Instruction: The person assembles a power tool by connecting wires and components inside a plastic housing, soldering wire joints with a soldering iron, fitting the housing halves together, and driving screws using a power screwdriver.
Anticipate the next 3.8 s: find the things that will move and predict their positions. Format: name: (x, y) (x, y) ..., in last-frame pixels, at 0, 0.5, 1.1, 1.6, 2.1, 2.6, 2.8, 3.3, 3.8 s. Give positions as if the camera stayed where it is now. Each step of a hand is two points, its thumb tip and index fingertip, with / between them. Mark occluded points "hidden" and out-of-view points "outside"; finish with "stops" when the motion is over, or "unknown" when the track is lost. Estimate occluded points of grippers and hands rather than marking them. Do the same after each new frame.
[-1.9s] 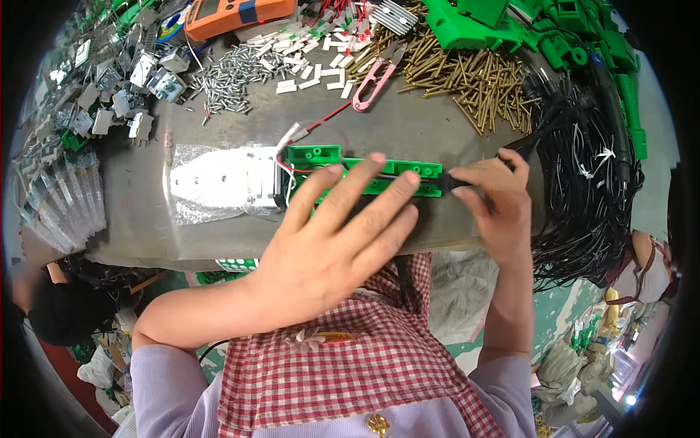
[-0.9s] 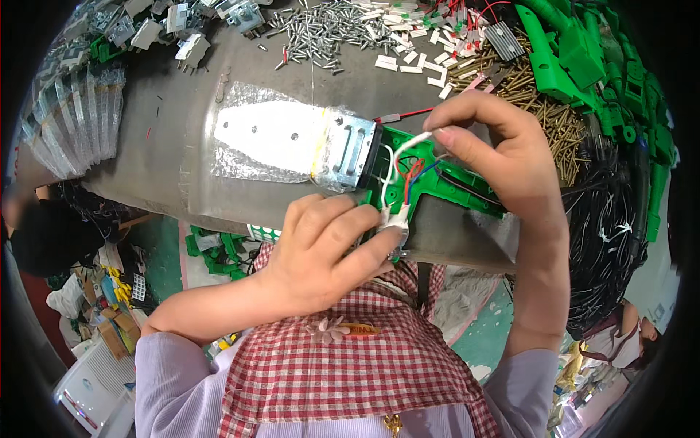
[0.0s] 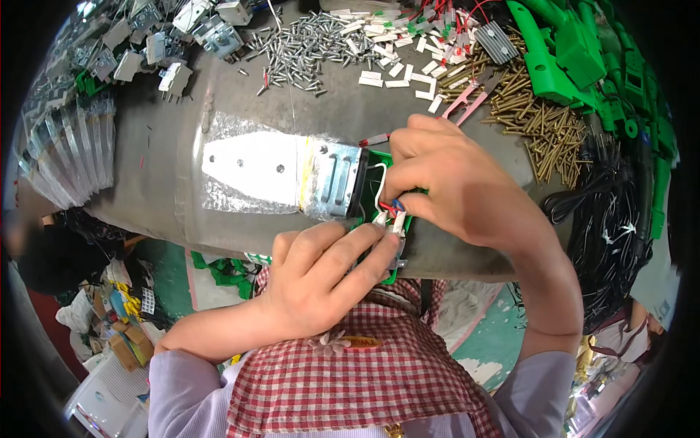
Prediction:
green plastic housing cover: (549, 71) (549, 71) (549, 71) (549, 71) (549, 71) (549, 71) (549, 71) (549, 71) (525, 67)
bunch of white, red and blue wires: (388, 201) (385, 202) (383, 202) (387, 191) (385, 184) (379, 180) (385, 176) (375, 192) hidden
left hand: (368, 275)/(388, 243) (369, 270)/(385, 238) (369, 264)/(387, 229) (366, 263)/(384, 222) (369, 259)/(381, 220) (364, 260)/(377, 216) (356, 262)/(374, 219) (350, 270)/(364, 221) unknown
right hand: (405, 202)/(399, 193) (399, 204)/(392, 200) (409, 203)/(398, 204) (419, 221)/(393, 167) (407, 198)/(396, 174) (401, 214)/(383, 179) (399, 216)/(387, 179) (514, 107)/(506, 68) (525, 119)/(529, 48)

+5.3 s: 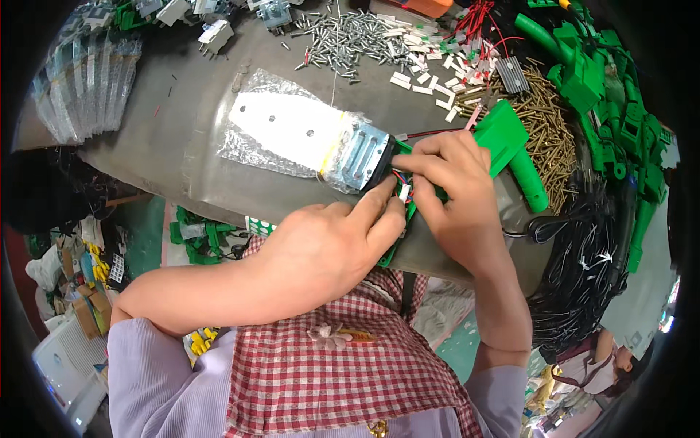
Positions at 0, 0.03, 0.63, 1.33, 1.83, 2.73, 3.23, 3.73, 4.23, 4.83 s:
green tool body with metal heating plate: (383, 162) (382, 162) (381, 162) (376, 162) (379, 165) (379, 156) (374, 156) (369, 165) (370, 178) (358, 164)
green plastic housing cover: (505, 145) (505, 145) (505, 145) (590, 221) (552, 273) (417, 207) (405, 199) (401, 199) (395, 202) (396, 190)
left hand: (368, 240)/(386, 202) (368, 240)/(386, 202) (369, 238)/(383, 204) (364, 233)/(379, 202) (363, 241)/(390, 200) (341, 251)/(377, 163) (350, 239)/(375, 157) (338, 256)/(368, 195) (436, 205)/(451, 127) (387, 184)/(373, 137)
right hand: (420, 180)/(405, 164) (421, 182)/(404, 164) (432, 188)/(410, 170) (551, 212)/(564, 159) (563, 248)/(546, 202) (445, 212)/(455, 171) (378, 227)/(430, 137) (368, 216)/(422, 133) (434, 198)/(447, 158) (427, 184)/(447, 170)

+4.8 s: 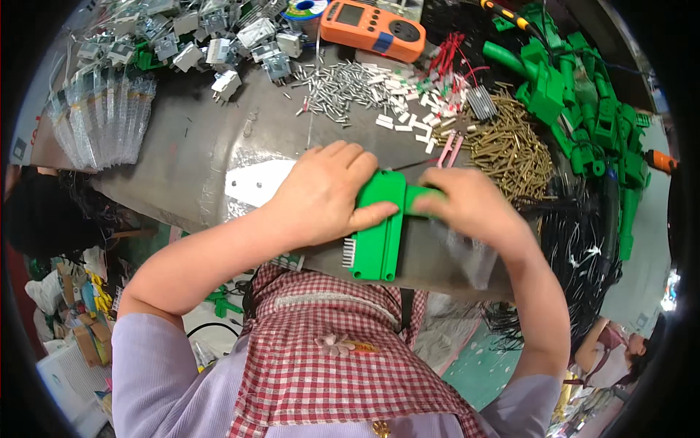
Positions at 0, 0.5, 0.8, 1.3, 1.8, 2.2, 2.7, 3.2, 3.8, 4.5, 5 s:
green tool body with metal heating plate: (355, 195) (354, 193) (354, 193) (354, 193) (354, 193) (354, 193) (353, 193) (349, 204) (349, 204) (369, 193) (373, 204)
green plastic housing cover: (388, 214) (387, 213) (387, 213) (387, 213) (387, 213) (387, 213) (387, 212) (382, 225) (382, 225) (407, 227) (403, 226)
left hand: (381, 211)/(367, 171) (350, 112)/(350, 102) (362, 107)/(354, 102) (357, 122)/(341, 116) (359, 290)/(360, 274) (359, 283)/(359, 271) (386, 211)/(392, 149) (356, 140)/(373, 133) (454, 200)/(462, 190) (431, 227)/(478, 186) (480, 163)/(485, 151)
right hand: (416, 208)/(433, 194) (399, 106)/(391, 91) (425, 111)/(425, 110) (427, 242)/(429, 227) (408, 280)/(409, 270) (413, 166)/(408, 131) (413, 174)/(409, 143) (405, 113)/(399, 107) (459, 227)/(466, 216) (488, 179)/(490, 169) (484, 197)/(491, 180)

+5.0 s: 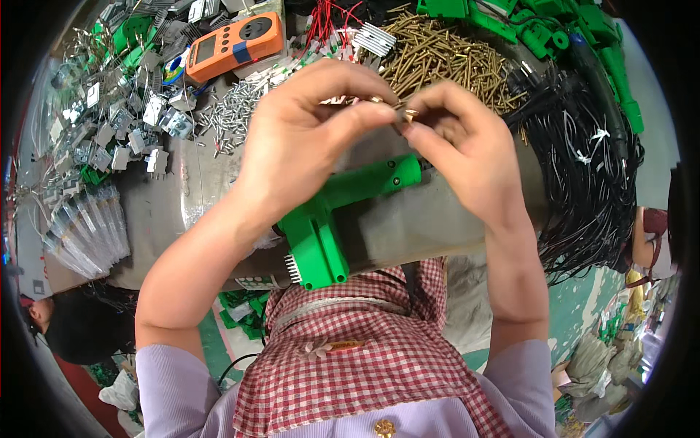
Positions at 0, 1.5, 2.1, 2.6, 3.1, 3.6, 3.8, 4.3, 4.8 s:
green tool body with metal heating plate: (279, 214) (281, 233) (297, 207) (314, 213) (314, 212) (312, 210) (309, 208) (306, 207) (329, 186)
green plastic housing cover: (323, 219) (339, 239) (349, 235) (359, 240) (361, 235) (360, 240) (356, 240) (355, 242) (390, 209)
black electric screwdriver: (602, 93) (603, 80) (522, 148) (454, 128) (427, 128) (393, 158) (471, 185) (402, 242) (318, 378)
left hand: (376, 110)/(378, 94) (359, 230)/(378, 179) (402, 223)/(411, 182) (404, 226)/(413, 189) (396, 233)/(413, 194) (407, 227)/(421, 190) (406, 221)/(419, 183) (406, 219)/(420, 179) (427, 171)/(420, 143)
right hand: (410, 142)/(410, 119) (597, 103)/(614, 82) (531, 162)/(534, 85) (548, 269)/(552, 71) (557, 237)/(544, 39) (545, 272)/(498, 77) (578, 184)/(553, 75) (539, 269)/(520, 95) (489, 411)/(544, 177)

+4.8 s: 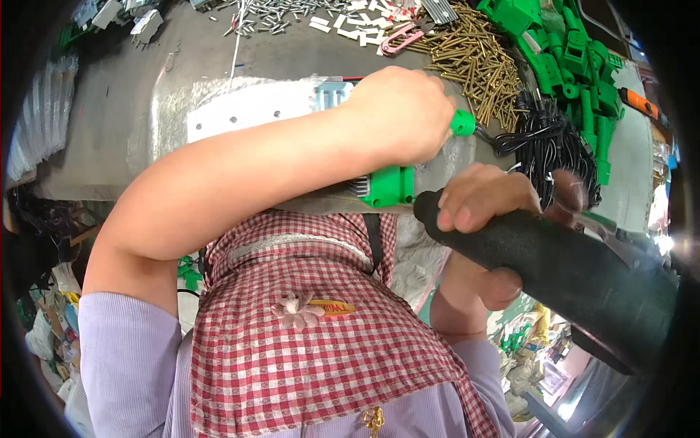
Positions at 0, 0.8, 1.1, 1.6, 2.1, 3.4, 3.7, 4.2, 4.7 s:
green tool body with metal heating plate: (350, 107) (338, 119) (349, 131) (327, 129) (330, 151) (328, 144) (331, 140) (333, 142) (332, 149)
green plastic housing cover: (396, 153) (398, 142) (399, 146) (384, 145) (376, 178) (370, 162) (372, 160) (369, 154) (371, 165)
black electric screwdriver: (547, 268) (513, 293) (515, 276) (539, 283) (552, 107) (494, 161) (493, 159) (499, 159) (499, 158)
left hand: (440, 132)/(438, 107) (384, 161)/(407, 85) (349, 146)/(407, 111) (330, 150)/(397, 117) (329, 178)/(385, 162) (333, 190)/(334, 68) (335, 190)/(341, 70) (332, 194)/(346, 77) (326, 193)/(340, 102)
right hand: (550, 334)/(599, 163) (459, 338)/(502, 245) (466, 344)/(545, 161) (495, 359)/(569, 101) (531, 215)/(523, 14) (546, 157)/(531, 133) (542, 155)/(525, 132) (549, 155)/(532, 130) (546, 154)/(527, 123)

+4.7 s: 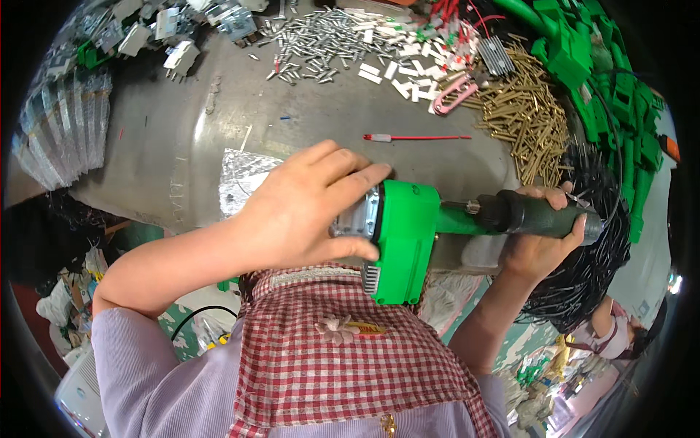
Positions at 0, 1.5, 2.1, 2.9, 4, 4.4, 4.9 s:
green tool body with metal heating plate: (374, 214) (357, 211) (362, 213) (367, 216) (363, 212) (360, 208) (369, 213)
green plastic housing cover: (410, 233) (397, 229) (401, 230) (405, 231) (400, 231) (396, 228) (405, 231)
black electric screwdriver: (536, 217) (524, 244) (523, 249) (519, 251) (529, 228) stops
right hand: (581, 217)/(568, 183) (579, 254)/(570, 204) (580, 260)/(574, 209) (571, 263)/(567, 229) (588, 236)/(577, 193) (590, 236)/(580, 193) (581, 230)/(573, 198)

